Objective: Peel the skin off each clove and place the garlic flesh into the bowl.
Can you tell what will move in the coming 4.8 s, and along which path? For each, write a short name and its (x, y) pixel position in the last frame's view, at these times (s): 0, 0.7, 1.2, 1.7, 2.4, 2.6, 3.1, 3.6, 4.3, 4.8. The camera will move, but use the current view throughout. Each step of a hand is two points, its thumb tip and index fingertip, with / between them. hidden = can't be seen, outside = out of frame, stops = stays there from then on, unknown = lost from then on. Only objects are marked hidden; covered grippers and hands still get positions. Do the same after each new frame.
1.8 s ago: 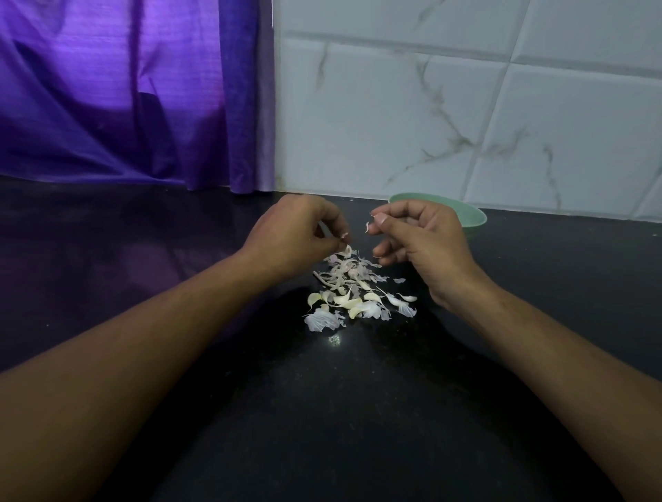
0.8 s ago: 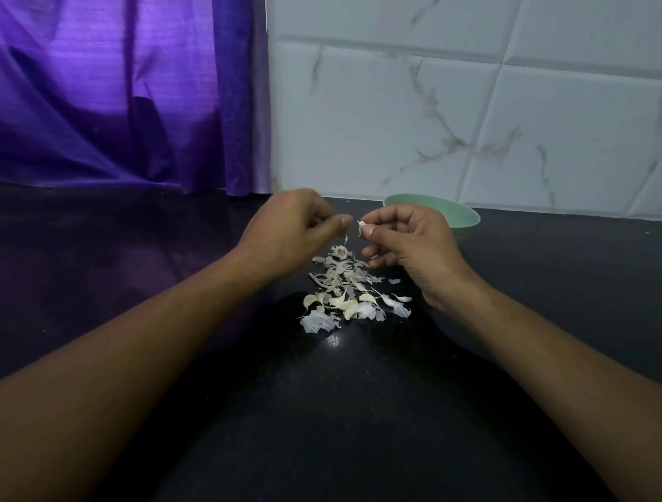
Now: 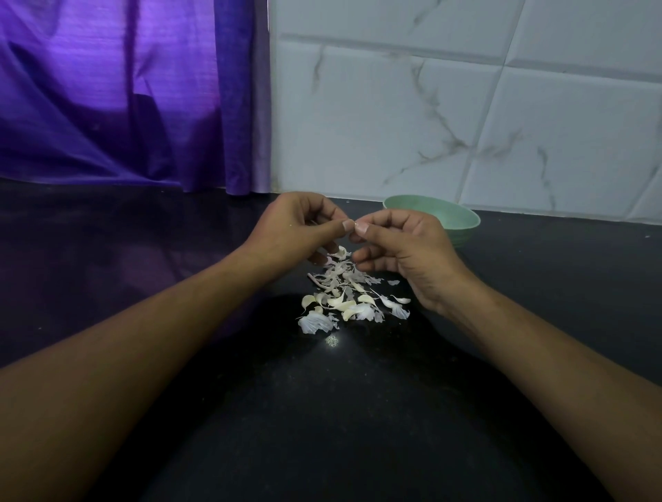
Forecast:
left hand: (349, 226)/(344, 228) (352, 226)/(350, 233) (355, 235)/(350, 238) (341, 236)/(333, 231) (353, 221)/(345, 231) (352, 224)/(347, 232) (349, 226)/(346, 233) (349, 230)/(343, 237) (339, 219)/(334, 239) (354, 223)/(345, 234)

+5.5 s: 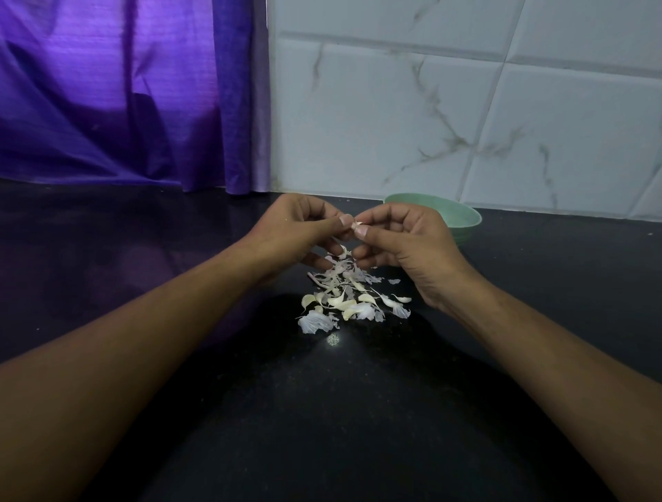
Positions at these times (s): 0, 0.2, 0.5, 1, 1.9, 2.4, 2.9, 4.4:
small garlic clove: (356, 225) (354, 225) (354, 228) (365, 212) (435, 197) hidden hidden hidden
garlic clove: (345, 304) (345, 304) (345, 304) (345, 304) (345, 304) (345, 304) (345, 304) (349, 237)
left hand: (350, 221)/(346, 233) (348, 219)/(340, 235) (348, 221)/(340, 236) (351, 208)/(323, 247) (350, 218)/(337, 240) (342, 237)/(337, 240) (337, 248)/(321, 252) (347, 236)/(336, 234)
right hand: (358, 233)/(357, 226) (357, 233)/(355, 229) (354, 236)/(354, 233) (365, 221)/(362, 213) (439, 196)/(437, 198) (377, 221)/(377, 219) (334, 293)/(334, 272) (351, 248)/(349, 241)

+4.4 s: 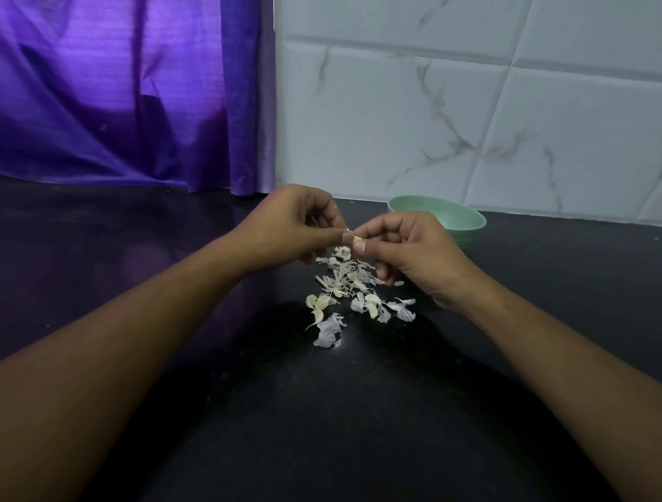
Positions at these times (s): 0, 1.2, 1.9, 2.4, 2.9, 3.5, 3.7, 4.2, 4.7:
garlic clove: (354, 238) (354, 209) (359, 217) (367, 219) (370, 216) (364, 228) (362, 229) (358, 230) (358, 225)
left hand: (352, 238)/(341, 235) (352, 212)/(351, 217) (356, 218)/(348, 219) (366, 244)/(354, 246) (352, 237)/(336, 247) (355, 248)/(333, 245) (353, 230)/(341, 241) (355, 219)/(349, 233) (349, 220)/(349, 230)
right hand: (355, 249)/(353, 243) (357, 225)/(351, 226) (359, 229)/(354, 226) (365, 227)/(365, 223) (371, 223)/(366, 213) (364, 237)/(362, 229) (363, 239)/(364, 229) (362, 240)/(361, 231) (364, 231)/(361, 227)

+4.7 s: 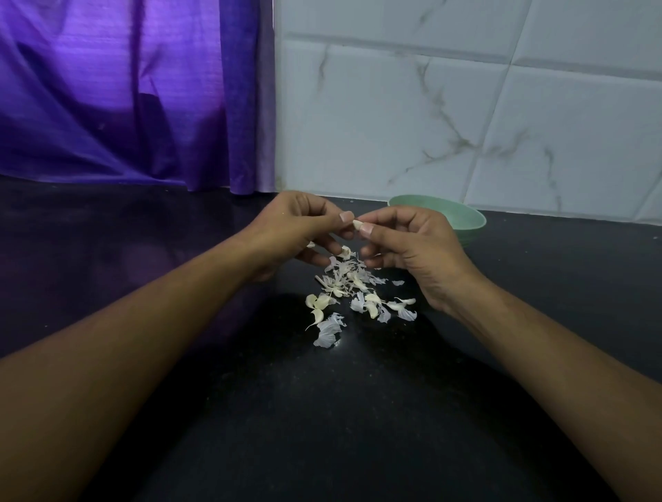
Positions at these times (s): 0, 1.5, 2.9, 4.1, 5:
left hand: (349, 220)/(349, 230) (351, 218)/(347, 222) (354, 223)/(354, 217) (355, 225)/(353, 223) (356, 237)/(357, 233)
right hand: (364, 231)/(361, 227) (360, 240)/(355, 230) (364, 233)/(358, 234) (367, 224)/(359, 231) (367, 238)/(366, 243)

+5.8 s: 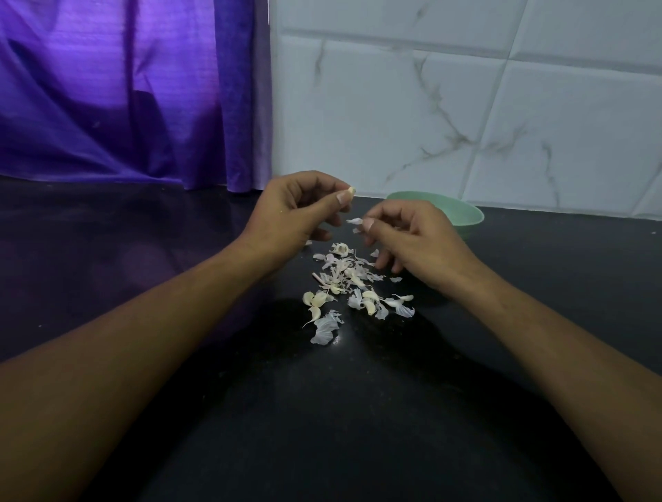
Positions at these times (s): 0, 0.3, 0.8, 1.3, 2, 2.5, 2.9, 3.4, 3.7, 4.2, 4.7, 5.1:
garlic clove: (351, 191) (354, 201) (355, 206) (359, 213) (359, 223) (361, 220) (358, 222) (359, 218) (356, 223) (359, 219) stops
left hand: (345, 198)/(347, 198) (349, 206)/(350, 206) (350, 210)/(347, 212) (352, 214)/(350, 218) (357, 216)/(352, 227) (352, 221)/(353, 228) (350, 224)/(348, 232) (343, 219)/(345, 227) (355, 219)/(349, 226) (350, 218)/(350, 226) stops
right hand: (365, 223)/(360, 233) (371, 243)/(376, 234) (364, 224)/(365, 224) (361, 222)/(359, 212) (358, 236)/(362, 222) (359, 232)/(365, 224) (356, 232)/(359, 225) (363, 223)/(357, 216) (358, 232)/(354, 223) stops

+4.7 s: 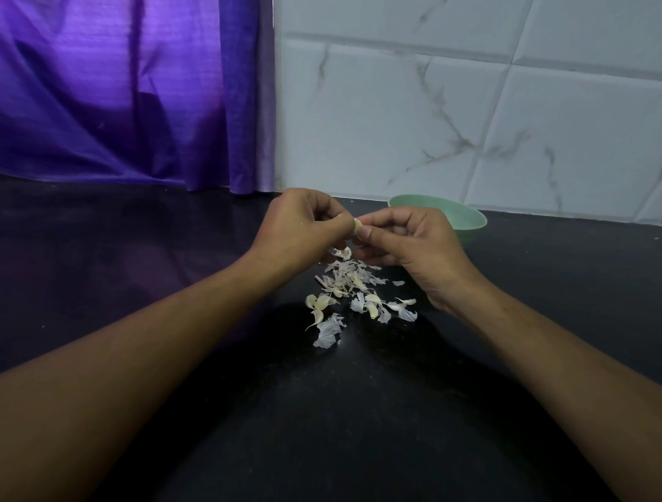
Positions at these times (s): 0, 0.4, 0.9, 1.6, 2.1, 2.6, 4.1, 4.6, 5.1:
garlic clove: (358, 225) (360, 221) (376, 208) (360, 225) (359, 222) (361, 222) (362, 223) (362, 226) (365, 215)
left hand: (349, 223)/(350, 230) (353, 220)/(352, 229) (333, 220)/(339, 228) (357, 219)/(348, 226) (351, 222)/(352, 226) (353, 223)/(349, 230) (359, 217)/(354, 224) (356, 221)/(351, 229) (354, 208)/(334, 245)
right hand: (360, 233)/(356, 228) (362, 232)/(358, 227) (380, 212)/(372, 208) (363, 229)/(359, 229) (364, 231)/(364, 227) (362, 233)/(359, 229) (362, 234)/(362, 226) (360, 240)/(365, 228) (372, 218)/(366, 220)

